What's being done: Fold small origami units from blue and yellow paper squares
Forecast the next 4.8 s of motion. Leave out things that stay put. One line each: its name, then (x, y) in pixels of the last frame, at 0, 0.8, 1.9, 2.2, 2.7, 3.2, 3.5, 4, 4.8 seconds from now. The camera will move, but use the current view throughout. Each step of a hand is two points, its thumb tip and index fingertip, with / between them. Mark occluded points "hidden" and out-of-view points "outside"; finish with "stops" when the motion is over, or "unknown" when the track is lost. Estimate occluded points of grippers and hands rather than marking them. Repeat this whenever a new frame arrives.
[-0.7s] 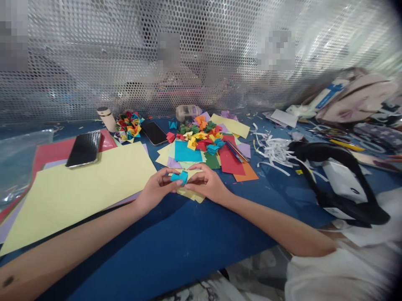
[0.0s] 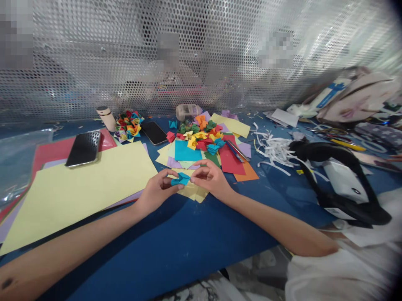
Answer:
blue folded origami unit: (181, 179) (181, 183) (179, 197) (174, 194) (151, 201) (163, 202) (169, 203) (164, 194) (162, 192)
red folded origami unit: (202, 145) (202, 145) (202, 145) (202, 145) (200, 145) (191, 156) (177, 176) (177, 186) (177, 187)
left hand: (184, 186)/(177, 179) (186, 188)/(183, 184) (183, 196)/(177, 190) (181, 195)/(179, 189) (160, 201)/(156, 203) (171, 203)/(167, 201) (174, 209)/(172, 205) (167, 197)/(164, 197) (167, 195)/(159, 188)
right hand: (190, 180)/(194, 168) (188, 192)/(185, 176) (193, 190)/(185, 185) (190, 193)/(178, 194) (193, 151)/(189, 143) (191, 155)/(186, 153) (174, 181)/(178, 175) (174, 195)/(172, 185) (172, 187)/(171, 182)

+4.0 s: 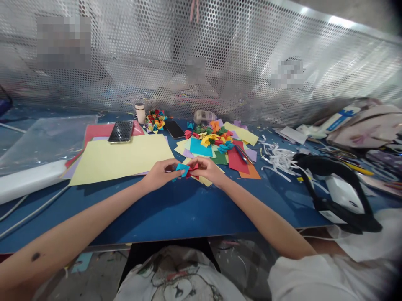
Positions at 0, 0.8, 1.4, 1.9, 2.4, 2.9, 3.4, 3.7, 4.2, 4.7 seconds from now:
blue folded origami unit: (183, 170) (181, 169) (178, 170) (175, 175) (175, 175) (181, 174) (182, 172) (183, 170) (183, 170) (180, 167)
red folded origami unit: (193, 168) (192, 169) (190, 169) (187, 173) (185, 178) (189, 175) (192, 176) (192, 173) (191, 175) (191, 167)
left hand: (186, 172)/(182, 173) (186, 171)/(179, 166) (182, 172)/(182, 171) (181, 172)/(183, 172) (182, 169)/(182, 171) (184, 168)/(184, 170) (188, 180)/(184, 170) (186, 181)/(187, 168) (182, 182)/(186, 167) (184, 173)/(182, 165)
right hand: (189, 174)/(189, 166) (189, 167)/(188, 164) (188, 170)/(185, 166) (190, 173)/(183, 171) (191, 179)/(182, 180) (194, 176)/(183, 174) (192, 177)/(184, 173) (194, 173)/(186, 170) (194, 173)/(190, 175) (193, 168)/(190, 165)

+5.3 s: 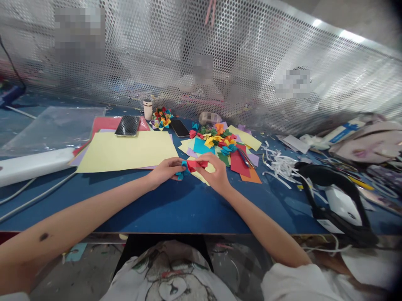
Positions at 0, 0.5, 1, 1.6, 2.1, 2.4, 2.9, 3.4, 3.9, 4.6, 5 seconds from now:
blue folded origami unit: (183, 169) (183, 174) (185, 171) (188, 168) (186, 169) (181, 169) (185, 170) (188, 167) (190, 165) (191, 172) (188, 174)
red folded origami unit: (195, 166) (191, 174) (191, 172) (196, 169) (195, 169) (187, 159) (187, 157) (182, 160) (182, 164) (184, 167) (182, 168)
left hand: (189, 169)/(188, 165) (188, 168)/(191, 165) (189, 173)/(192, 164) (191, 173)/(193, 164) (191, 173)/(193, 163) (186, 157)/(182, 158) (187, 161)/(180, 159) (187, 166)/(186, 160) (188, 169)/(190, 158) (187, 169)/(188, 163) (184, 170)/(182, 164)
right hand: (194, 165)/(194, 163) (190, 171)/(189, 170) (194, 167)/(192, 170) (195, 168)/(194, 165) (192, 169)/(194, 159) (187, 171)/(199, 149) (190, 165)/(194, 162) (188, 168)/(191, 163) (190, 169)/(191, 169) stops

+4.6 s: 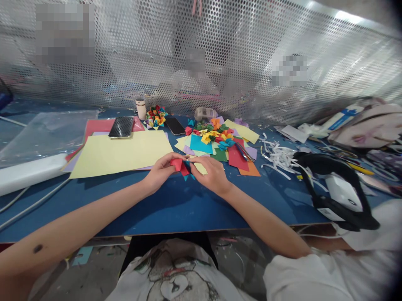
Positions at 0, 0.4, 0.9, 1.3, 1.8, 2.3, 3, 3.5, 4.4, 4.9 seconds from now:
blue folded origami unit: (187, 170) (184, 172) (182, 168) (186, 165) (190, 171) (190, 164) (188, 167) (187, 160) (187, 165) (187, 165)
red folded origami unit: (180, 166) (178, 166) (175, 166) (177, 161) (179, 161) (187, 155) (187, 156) (185, 154) (187, 157) (189, 156)
left hand: (183, 167)/(184, 161) (180, 168)/(178, 162) (178, 168)/(176, 163) (185, 167)/(181, 156) (185, 163)/(184, 159) (184, 162)/(178, 157) (183, 165)/(185, 158) (183, 162)/(182, 155) (180, 165)/(170, 166) (186, 171)/(180, 164)
right hand: (191, 165)/(188, 162) (188, 165)/(186, 165) (183, 172)/(182, 170) (190, 166)/(187, 167) (190, 161)/(189, 162) (197, 154)/(191, 155) (190, 163)/(188, 160) (190, 160)/(192, 156) (192, 167)/(199, 167) (194, 163)/(193, 166)

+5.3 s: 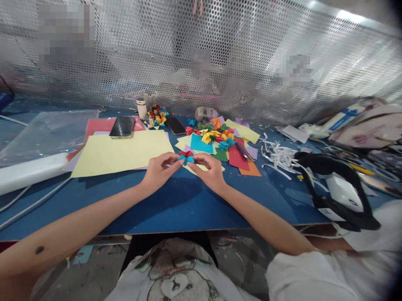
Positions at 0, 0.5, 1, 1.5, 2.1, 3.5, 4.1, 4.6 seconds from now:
blue folded origami unit: (187, 160) (184, 163) (184, 160) (183, 164) (186, 162) (188, 164) (202, 117) (194, 122)
red folded origami unit: (187, 154) (185, 157) (187, 156) (185, 160) (189, 158) (189, 160) (202, 113) (189, 122)
left hand: (184, 162)/(181, 161) (186, 167)/(185, 157) (187, 166)/(185, 163) (183, 166)/(181, 160) (185, 168)/(172, 162) (183, 167)/(171, 165) (187, 175)/(187, 171) (184, 176)/(187, 174)
right hand: (188, 165)/(191, 160) (188, 164)/(192, 153) (187, 162)/(188, 160) (188, 165)/(190, 162) (187, 163)/(190, 155) (185, 169)/(186, 155) (202, 118)/(212, 97) (198, 167)/(195, 155)

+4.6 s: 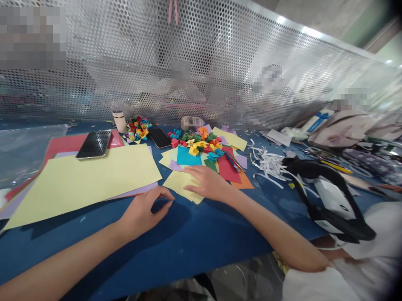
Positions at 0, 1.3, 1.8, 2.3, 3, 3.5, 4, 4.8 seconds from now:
blue paper square: (188, 157) (175, 176) (182, 171) stops
left hand: (168, 202)/(171, 199) (178, 159)/(189, 161) (178, 162)/(189, 158) (188, 173)/(191, 167) (187, 169)/(187, 169) (186, 167)/(188, 168) (178, 159)/(185, 158) (189, 172)/(191, 174)
right hand: (184, 187)/(180, 173) (185, 191)/(176, 190) (189, 175)/(193, 177) (187, 172)/(195, 172) (188, 172)/(194, 172) (189, 172)/(195, 173) (190, 170)/(197, 172) (193, 169)/(198, 171)

